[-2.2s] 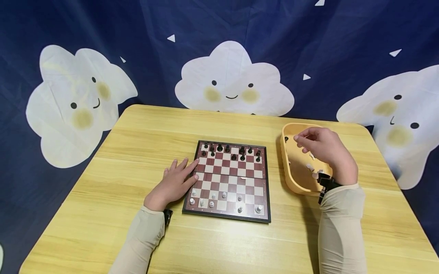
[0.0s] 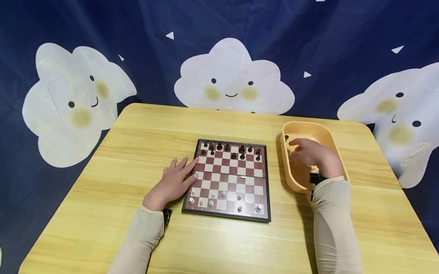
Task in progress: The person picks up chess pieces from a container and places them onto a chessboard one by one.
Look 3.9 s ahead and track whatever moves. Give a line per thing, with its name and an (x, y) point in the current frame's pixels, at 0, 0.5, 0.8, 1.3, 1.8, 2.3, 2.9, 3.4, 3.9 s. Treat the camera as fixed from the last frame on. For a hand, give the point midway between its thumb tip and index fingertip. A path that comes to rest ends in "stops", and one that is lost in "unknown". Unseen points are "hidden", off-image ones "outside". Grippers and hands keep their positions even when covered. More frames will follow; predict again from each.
right hand: (290, 150) (290, 166) (290, 167) (289, 169) (288, 169) (289, 161) (290, 142) (284, 142) (286, 146)

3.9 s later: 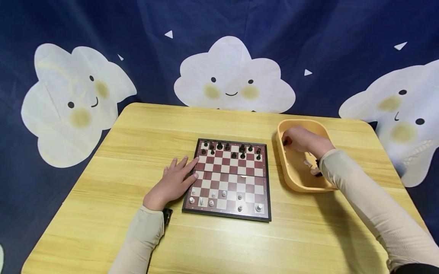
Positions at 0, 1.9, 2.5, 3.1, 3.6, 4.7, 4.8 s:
tall black chess piece: (285, 142) (258, 122) (248, 118) (248, 115) (247, 115) (238, 134) (237, 133)
right hand: (287, 146) (266, 119) (259, 118) (260, 115) (257, 115) (240, 127) (240, 128)

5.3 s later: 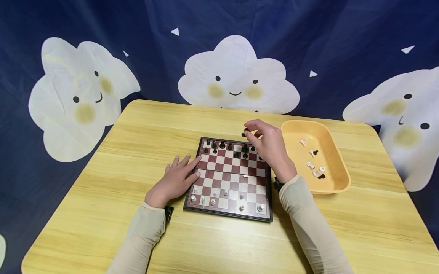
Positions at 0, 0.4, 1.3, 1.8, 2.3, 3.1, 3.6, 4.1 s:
tall black chess piece: (245, 133) (243, 136) (239, 141) (239, 144) stops
right hand: (244, 128) (242, 133) (240, 139) (239, 141) stops

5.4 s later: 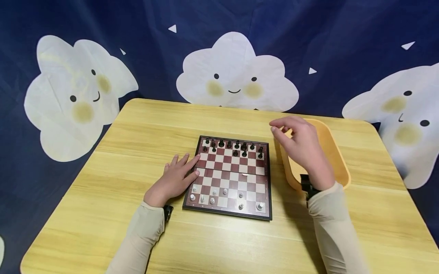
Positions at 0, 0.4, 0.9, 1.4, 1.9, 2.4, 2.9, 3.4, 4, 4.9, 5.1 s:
black pawn: (321, 175) (321, 175) (321, 175) (321, 175) hidden hidden hidden hidden (306, 160) (290, 152) (287, 151)
tall white chess piece: (316, 171) (316, 171) (316, 171) (316, 171) (316, 171) (316, 171) (316, 171) (312, 169) (310, 173) (306, 181) (306, 181)
right hand: (272, 126) (308, 133) (325, 148) (324, 170) (319, 177) (317, 178) (315, 180) (319, 175) (307, 162) (291, 153) (289, 151)

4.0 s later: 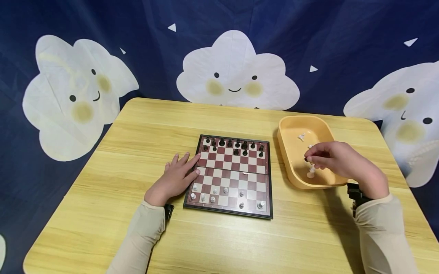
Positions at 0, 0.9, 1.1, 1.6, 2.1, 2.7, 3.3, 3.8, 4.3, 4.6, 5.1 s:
black pawn: (307, 159) (291, 151) (288, 149) (272, 150) (262, 145) (252, 149) (256, 147) (252, 149) (251, 153) stops
right hand: (308, 161) (292, 152) (290, 150) (274, 150) (264, 146) (252, 148) (256, 147) (252, 147) (251, 152) stops

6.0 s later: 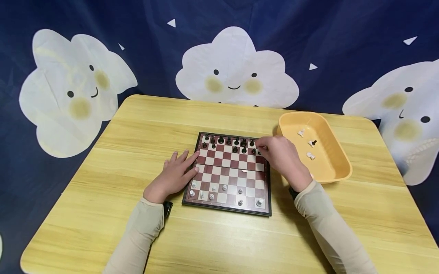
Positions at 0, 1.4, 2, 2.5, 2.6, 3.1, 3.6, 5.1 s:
black pawn: (313, 142) (313, 142) (313, 142) (313, 142) (313, 142) (313, 138) hidden (281, 98)
right hand: (257, 149) (254, 145) (304, 154) (315, 144) (318, 141) (315, 141) (317, 141) (284, 97)

